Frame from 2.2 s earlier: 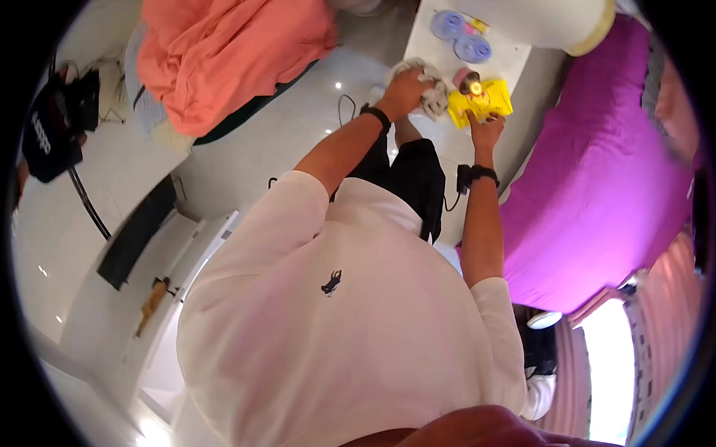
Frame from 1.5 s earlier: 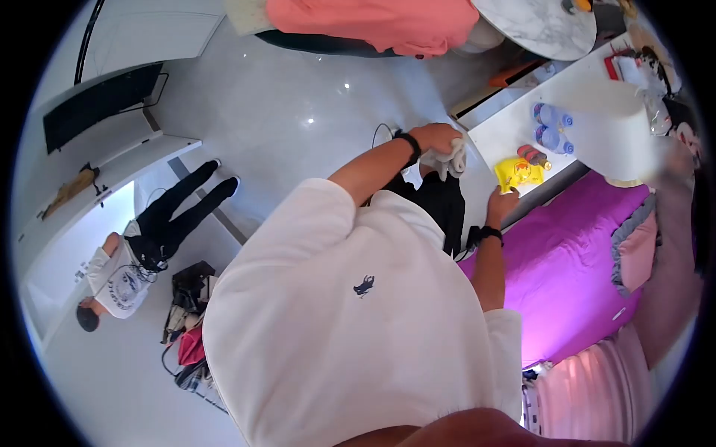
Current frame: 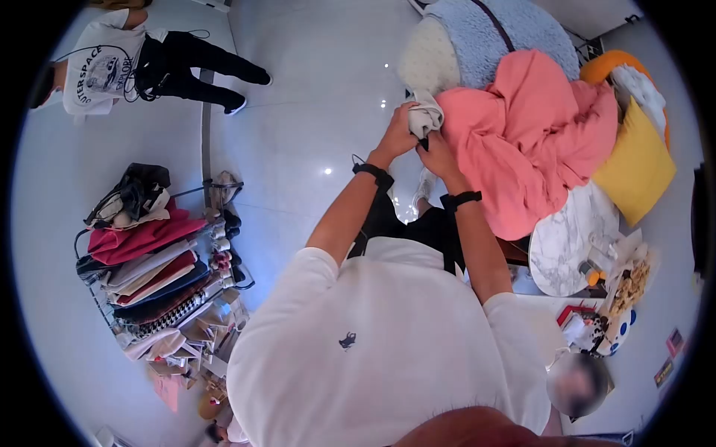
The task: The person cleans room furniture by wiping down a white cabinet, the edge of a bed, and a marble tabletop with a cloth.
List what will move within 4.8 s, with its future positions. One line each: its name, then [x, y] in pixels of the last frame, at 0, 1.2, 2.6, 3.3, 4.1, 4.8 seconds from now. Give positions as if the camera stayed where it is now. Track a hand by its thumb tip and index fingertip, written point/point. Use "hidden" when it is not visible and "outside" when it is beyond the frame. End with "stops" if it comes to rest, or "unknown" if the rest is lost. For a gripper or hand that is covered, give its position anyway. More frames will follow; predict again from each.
off-white cleaning cloth: [424, 116] [418, 101] [402, 75] [407, 81] [406, 101] [394, 29]
left hand: [422, 130]/[416, 104] [424, 122]/[409, 107] [400, 84]/[399, 68] [408, 87]/[407, 75] [403, 94]/[405, 89] [392, 45]/[392, 35]
right hand: [418, 143]/[423, 127] [407, 72]/[425, 73] [414, 70]/[428, 72] [414, 75]/[433, 74] [412, 75]/[431, 71] [410, 78]/[426, 66]

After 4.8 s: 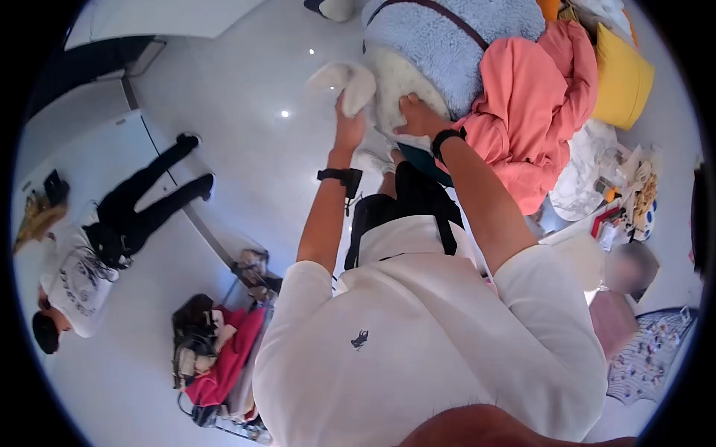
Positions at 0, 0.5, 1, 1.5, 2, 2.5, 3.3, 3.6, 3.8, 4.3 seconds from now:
off-white cleaning cloth: [348, 83] [378, 97] [400, 56] [366, 104] [442, 135] [430, 163] [437, 177] [467, 196] [459, 190] [480, 275]
left hand: [359, 106]/[349, 90] [386, 119]/[382, 102] [398, 82]/[392, 58] [358, 121]/[355, 103] [423, 160]/[439, 152] [413, 167]/[430, 164] [417, 175]/[423, 167] [447, 205]/[448, 197] [435, 193]/[439, 187] [478, 284]/[482, 277]
right hand: [397, 133]/[403, 107] [390, 120]/[390, 107] [416, 124]/[420, 104] [400, 139]/[398, 121] outside outside outside outside [495, 439]/[516, 440] [464, 283]/[484, 273]

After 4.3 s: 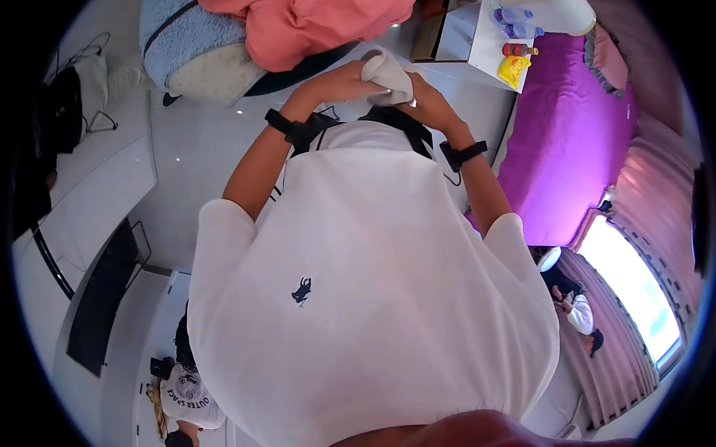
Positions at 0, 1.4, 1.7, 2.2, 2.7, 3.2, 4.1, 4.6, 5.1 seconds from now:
off-white cleaning cloth: [387, 78] [475, 37] [469, 47] [465, 36] [474, 64] [500, 84] [500, 85] [495, 76] [510, 84]
left hand: [384, 86]/[388, 78] [477, 42]/[478, 33] [471, 52]/[472, 44] [461, 37]/[461, 33] [460, 70]/[461, 72] [504, 83]/[503, 82] [501, 71]/[514, 73] [492, 67]/[502, 68] [476, 53]/[482, 53]
right hand: [398, 104]/[396, 72] [493, 87]/[498, 83] [472, 86]/[477, 83] [464, 74]/[472, 68] [487, 64]/[480, 68] [501, 91]/[495, 94] [502, 93]/[505, 91] [490, 76]/[492, 72] [506, 83]/[511, 80]

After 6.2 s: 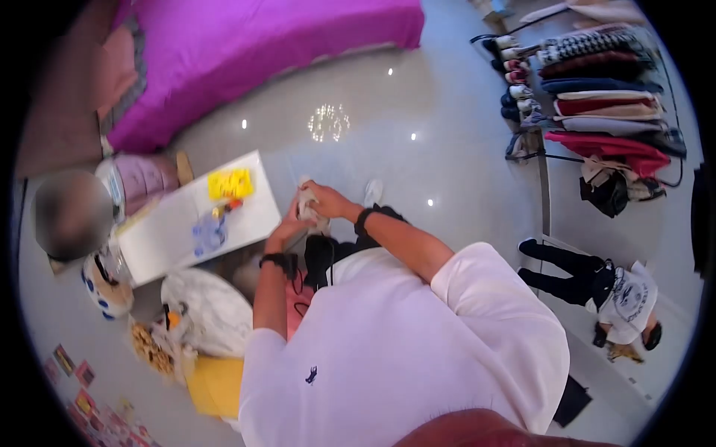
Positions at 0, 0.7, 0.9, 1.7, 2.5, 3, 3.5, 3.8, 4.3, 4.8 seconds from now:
off-white cleaning cloth: [310, 207] [510, 205] [517, 204] [562, 107] [519, 42] [474, 13] [417, 50] [344, 101] [280, 128] [254, 161]
left hand: [316, 220]/[301, 187] [499, 208]/[512, 201] [505, 208]/[517, 204] [572, 103]/[561, 100] [543, 52]/[532, 58] [489, 37]/[469, 19] [414, 45]/[410, 53] [319, 127]/[318, 132] [280, 147]/[268, 144] [264, 229]/[276, 240]
right hand: [308, 205]/[303, 191] [514, 192]/[469, 197] [533, 146]/[500, 160] [557, 115]/[557, 105] [515, 43]/[511, 34] [482, 35]/[474, 21] [415, 55]/[385, 39] [351, 85]/[327, 90] [275, 126]/[261, 118] [264, 153]/[251, 148]

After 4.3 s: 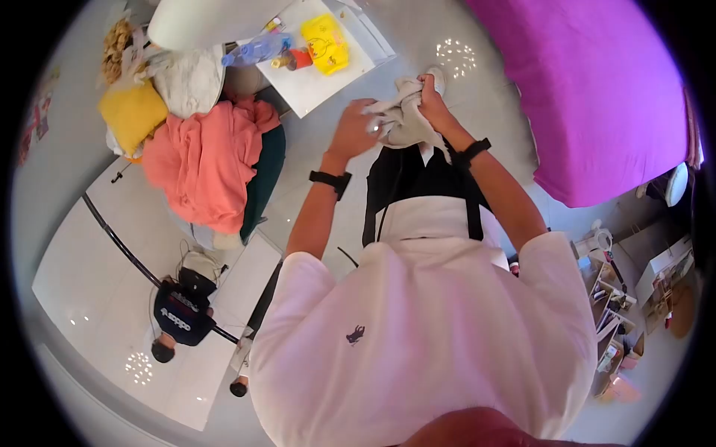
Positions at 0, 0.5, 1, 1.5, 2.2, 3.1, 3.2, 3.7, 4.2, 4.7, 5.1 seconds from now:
off-white cleaning cloth: [404, 116] [366, 65] [376, 72] [388, 71] [377, 80] [393, 65] [395, 64] [387, 73] [363, 86] [349, 102] [352, 94]
left hand: [378, 125]/[380, 110] [296, 90]/[290, 105] [299, 88]/[295, 104] [298, 86]/[292, 102] [297, 83]/[285, 102] [367, 106]/[362, 105] [384, 101]/[379, 97] [398, 89]/[382, 74] [365, 88]/[352, 83] [345, 97]/[324, 112] [343, 85]/[315, 101]
right hand: [409, 102]/[417, 79] [379, 75]/[381, 56] [377, 68]/[380, 55] [384, 65]/[380, 57] [377, 70]/[378, 57] [389, 57]/[388, 46] [390, 53]/[388, 42] [384, 72]/[381, 59] [375, 95]/[369, 76] [375, 92]/[373, 93] [383, 93]/[391, 92]

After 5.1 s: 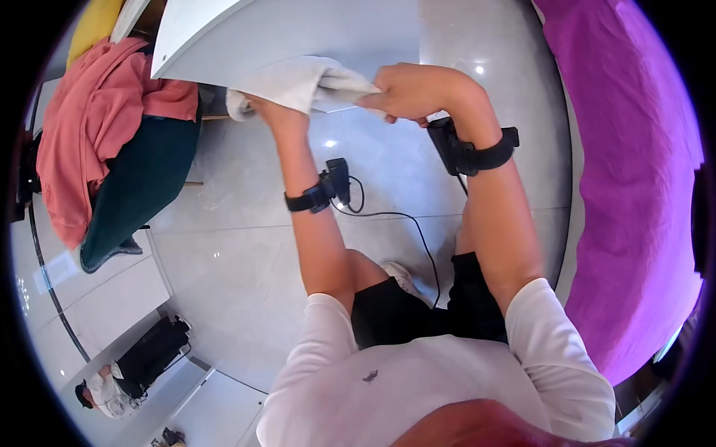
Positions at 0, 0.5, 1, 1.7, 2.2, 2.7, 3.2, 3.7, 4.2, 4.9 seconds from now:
off-white cleaning cloth: [300, 85] [328, 69] [327, 63] [318, 77] [296, 91] [251, 101] [288, 105] [314, 96] [406, 76] [287, 100]
left hand: [299, 72]/[232, 80] [330, 87]/[306, 65] [302, 107]/[290, 95] [246, 97]/[229, 79] [312, 97]/[300, 78] [260, 105]/[240, 110] [299, 102]/[265, 98] [319, 97]/[298, 91] [402, 88]/[384, 65] [295, 97]/[262, 102]
right hand: [369, 100]/[391, 111] [357, 68]/[357, 65] [350, 28]/[351, 15] [318, 66]/[324, 45] [312, 102]/[306, 78] [383, 21]/[398, 12] [385, 13]/outside [395, 12]/outside [399, 10]/outside [401, 8]/[401, 1]

